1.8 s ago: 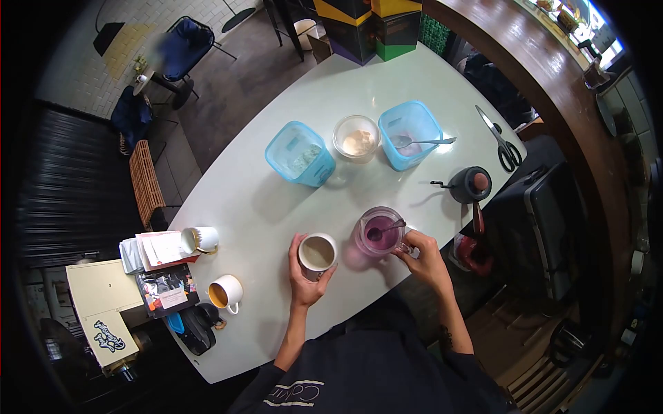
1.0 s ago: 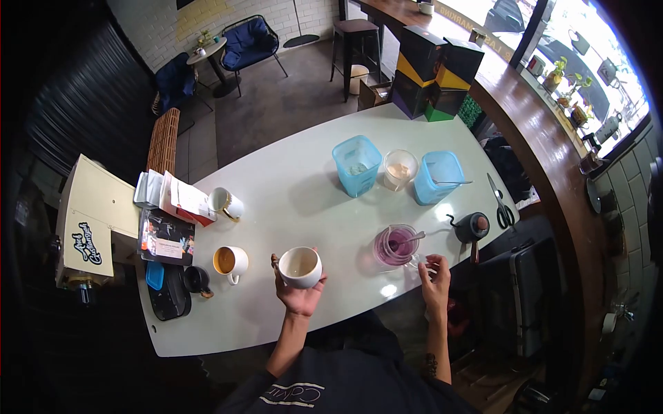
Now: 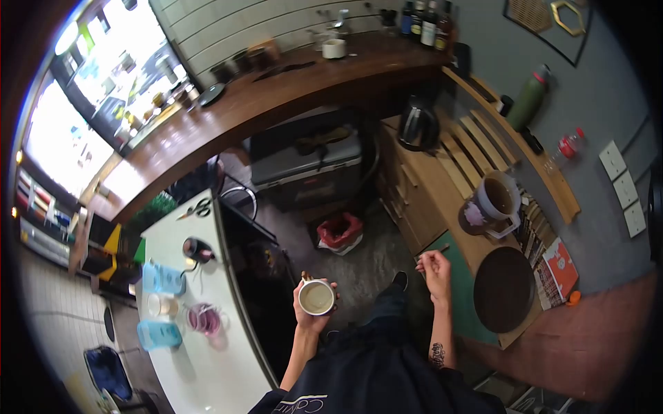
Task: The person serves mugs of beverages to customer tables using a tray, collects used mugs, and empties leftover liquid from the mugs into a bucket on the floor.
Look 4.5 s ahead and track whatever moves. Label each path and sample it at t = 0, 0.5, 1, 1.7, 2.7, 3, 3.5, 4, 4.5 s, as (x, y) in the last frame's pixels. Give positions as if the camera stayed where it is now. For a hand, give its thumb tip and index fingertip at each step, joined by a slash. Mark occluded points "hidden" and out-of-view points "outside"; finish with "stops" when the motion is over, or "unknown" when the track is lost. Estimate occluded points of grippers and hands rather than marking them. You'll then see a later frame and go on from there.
white mug with copper handle: (316, 298) (436, 196) (471, 170) (463, 159) (455, 156) stops
clear plastic pitcher of tea: (490, 205) (490, 205) (487, 207) (483, 186) (479, 172) stops
left hand: (299, 282)/(324, 279) (425, 182)/(441, 182) (464, 157)/(475, 160) (457, 147)/(469, 152) (449, 145)/(461, 149) stops
right hand: (424, 255)/(421, 258) (527, 211)/(524, 215) (515, 217)/(506, 229) (511, 193)/(506, 207) (504, 177)/(500, 191) stops

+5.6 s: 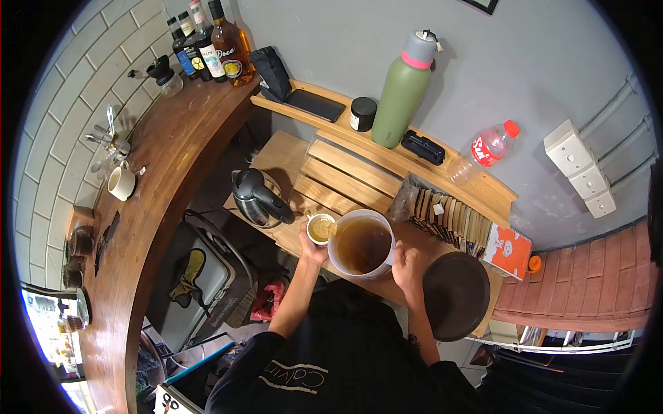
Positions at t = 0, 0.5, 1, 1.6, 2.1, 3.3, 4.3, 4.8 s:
white mug with copper handle: (321, 229) (335, 230) (345, 240) (348, 295) (429, 330) (471, 300) (459, 320) (474, 373)
clear plastic pitcher of tea: (362, 244) (384, 247) (403, 259) stops
round dark brown serving tray: (455, 296) (455, 296) (455, 296) (455, 296) (455, 296) (455, 296) (458, 323) (475, 372)
left hand: (309, 219)/(324, 217) (321, 217)/(336, 217) (336, 225)/(353, 226) (336, 283)/(354, 281) (413, 315)/(428, 316) (422, 300)/(420, 294) (442, 298)/(430, 289) (488, 347)/(482, 341)
right hand: (398, 242)/(400, 260) (422, 247)/(422, 263) (441, 261)/(431, 275) (434, 304)/(433, 304) (439, 343)/(450, 316) (464, 311)/(480, 289) (466, 355)/(466, 357) (455, 403)/(453, 405)

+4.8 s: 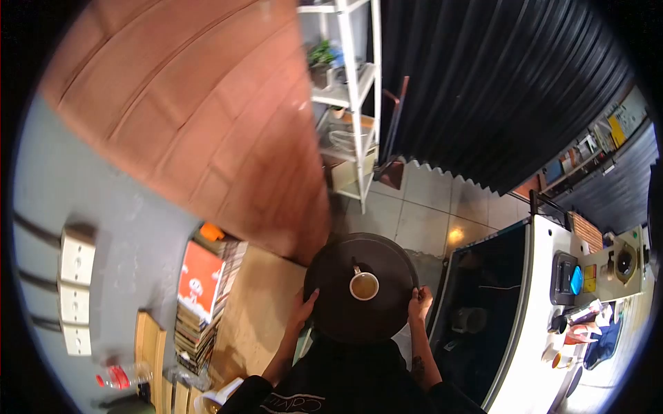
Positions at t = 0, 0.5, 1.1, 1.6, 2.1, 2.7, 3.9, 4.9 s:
white mug with copper handle: (364, 286) (451, 221) (499, 170) (542, 156) (567, 167) (592, 192) (621, 265) (627, 291)
round dark brown serving tray: (360, 288) (449, 220) (499, 167) (544, 155) (568, 166) (594, 191) (622, 263) (628, 290)
left hand: (317, 288)/(314, 288) (411, 197)/(403, 201) (482, 131)/(475, 135) (530, 127)/(522, 129) (564, 145)/(559, 145) (594, 174)/(589, 175) (625, 252)/(622, 251) (629, 275)/(624, 276)
right hand: (415, 290)/(417, 292) (483, 242)/(487, 242) (517, 205)/(515, 208) (559, 188)/(554, 192) (575, 196)/(570, 196) (595, 215)/(591, 214) (619, 282)/(617, 279) (627, 306)/(626, 306)

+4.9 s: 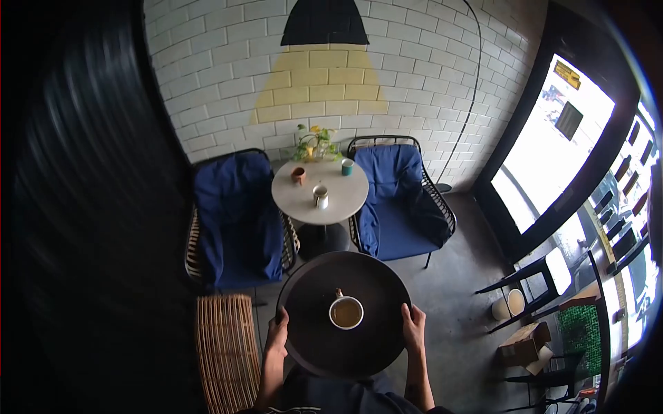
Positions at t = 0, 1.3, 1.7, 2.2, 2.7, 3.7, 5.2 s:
white mug with copper handle: (346, 313) (282, 203) (278, 206) (289, 206) (293, 204) (317, 168) (319, 202)
round dark brown serving tray: (344, 315) (284, 197) (278, 200) (288, 202) (293, 199) (269, 223) (280, 220)
white mug with dark handle: (321, 196) hidden (322, 181) (323, 169) (319, 157) stops
left hand: (283, 307)/(287, 310) (250, 210)/(255, 217) (248, 211)/(251, 223) (256, 211)/(262, 223) (262, 209)/(267, 218) (244, 233)/(248, 246) (254, 232)/(259, 244)
right hand: (404, 303)/(403, 313) (318, 189)/(314, 182) (319, 186)/(318, 175) (319, 174)/(321, 159) (307, 169)/(298, 153) (318, 172)/(313, 156) (321, 181)/(320, 180)

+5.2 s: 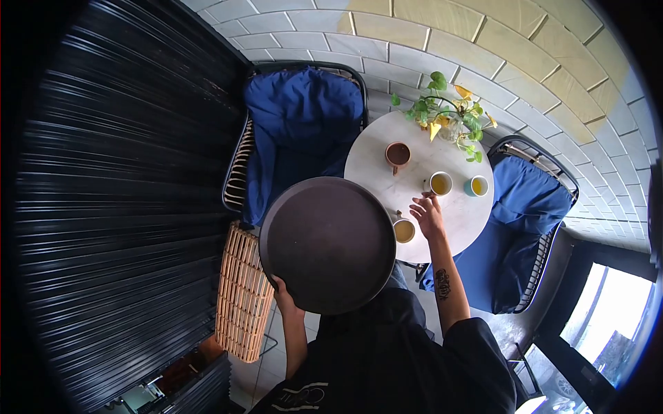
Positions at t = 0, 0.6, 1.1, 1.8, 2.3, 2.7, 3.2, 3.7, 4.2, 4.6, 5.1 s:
round dark brown serving tray: (327, 245) (348, 242) (416, 304) (451, 409) outside (503, 393) (479, 384) (474, 397) (470, 396) (475, 393) outside
white mug with dark handle: (439, 184) (468, 250) (469, 390) outside outside outside (507, 394) (501, 393) (499, 396) (508, 405) outside
left hand: (275, 276)/(285, 271) (286, 253)/(295, 250) (379, 272)/(381, 272) (465, 391)/(459, 382) (489, 399)/(480, 394) (520, 382)/(510, 374) (490, 378)/(479, 373) (479, 388)/(471, 388) (478, 388)/(466, 384) (487, 382)/(477, 378) outside/(487, 412)
right hand: (423, 199)/(424, 192) (459, 257)/(455, 259) (448, 372)/(443, 368) outside outside outside (496, 392)/(494, 392) (503, 385)/(501, 386) (499, 393)/(497, 394) (496, 403)/(493, 404) outside

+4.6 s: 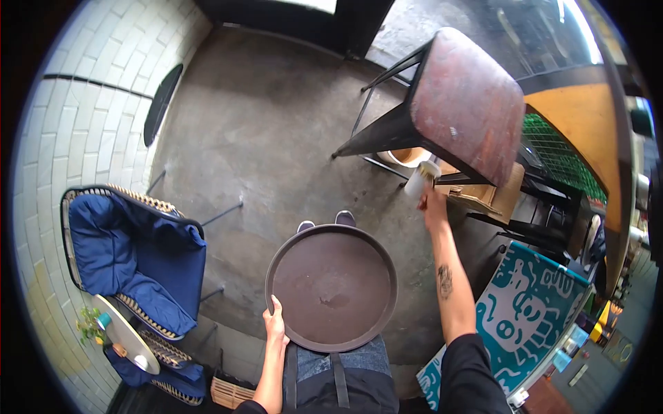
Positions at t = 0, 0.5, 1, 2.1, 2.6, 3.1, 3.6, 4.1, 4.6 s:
round dark brown serving tray: (331, 288) (404, 332) (435, 410) outside outside outside outside outside outside
white mug with dark handle: (422, 179) (432, 358) outside outside outside outside outside outside outside
left hand: (274, 298)/(282, 297) (360, 310)/(359, 306) (451, 398)/(438, 391) outside outside outside outside outside outside
right hand: (427, 184)/(426, 195) (419, 375)/(412, 381) outside outside outside outside outside outside outside

